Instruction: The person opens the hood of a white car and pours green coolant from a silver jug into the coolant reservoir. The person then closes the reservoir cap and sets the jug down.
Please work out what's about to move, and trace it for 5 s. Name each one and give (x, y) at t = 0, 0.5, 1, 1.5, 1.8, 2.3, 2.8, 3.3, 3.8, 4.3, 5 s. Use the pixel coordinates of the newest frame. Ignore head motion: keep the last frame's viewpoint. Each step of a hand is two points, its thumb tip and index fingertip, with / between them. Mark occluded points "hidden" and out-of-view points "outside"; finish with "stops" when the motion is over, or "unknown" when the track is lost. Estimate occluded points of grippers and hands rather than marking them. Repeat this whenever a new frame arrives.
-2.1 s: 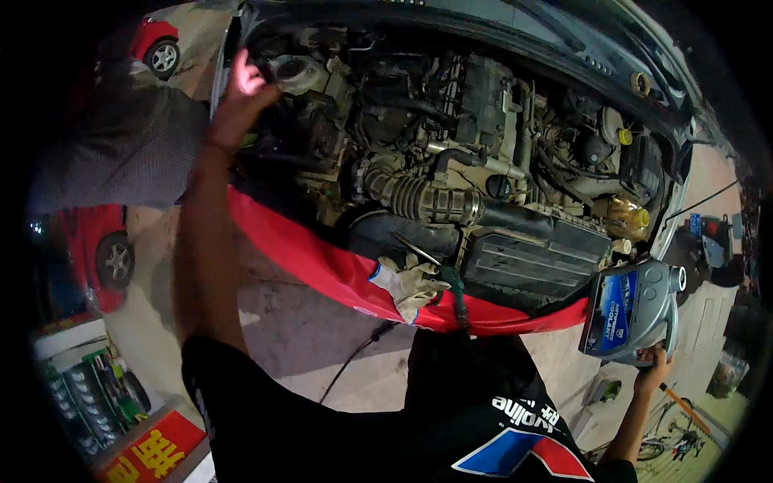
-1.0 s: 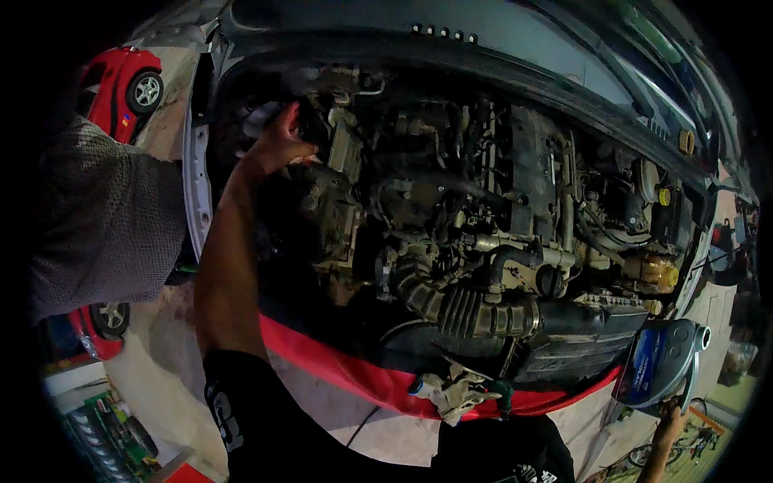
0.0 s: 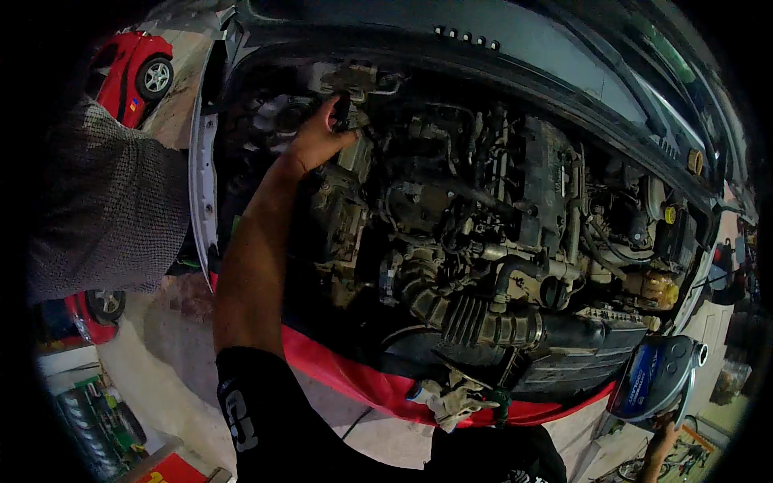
silver coolant jug with blue label: (658, 380) (652, 377) (662, 374) (672, 389) (664, 391) (656, 394) (672, 371) (669, 353) stops
left hand: (356, 134)/(335, 98) (336, 150)/(311, 106) (548, 429)/(559, 412) (651, 448)/(658, 416) (655, 425)/(651, 417) (681, 438)/(679, 423) (690, 382)/(684, 376) (681, 345)/(676, 347) (674, 337)/(666, 341) (669, 335)/(662, 339) (667, 333)/(660, 337)
right hand: (675, 417)/(672, 415) (667, 419)/(671, 409) (660, 412)/(664, 404) (667, 432)/(661, 414) (676, 398)/(662, 399) (642, 374)/(630, 367) (672, 374)/(665, 359) (678, 367)/(670, 352) (680, 368)/(669, 353) (683, 369)/(671, 355) (685, 373)/(671, 359)

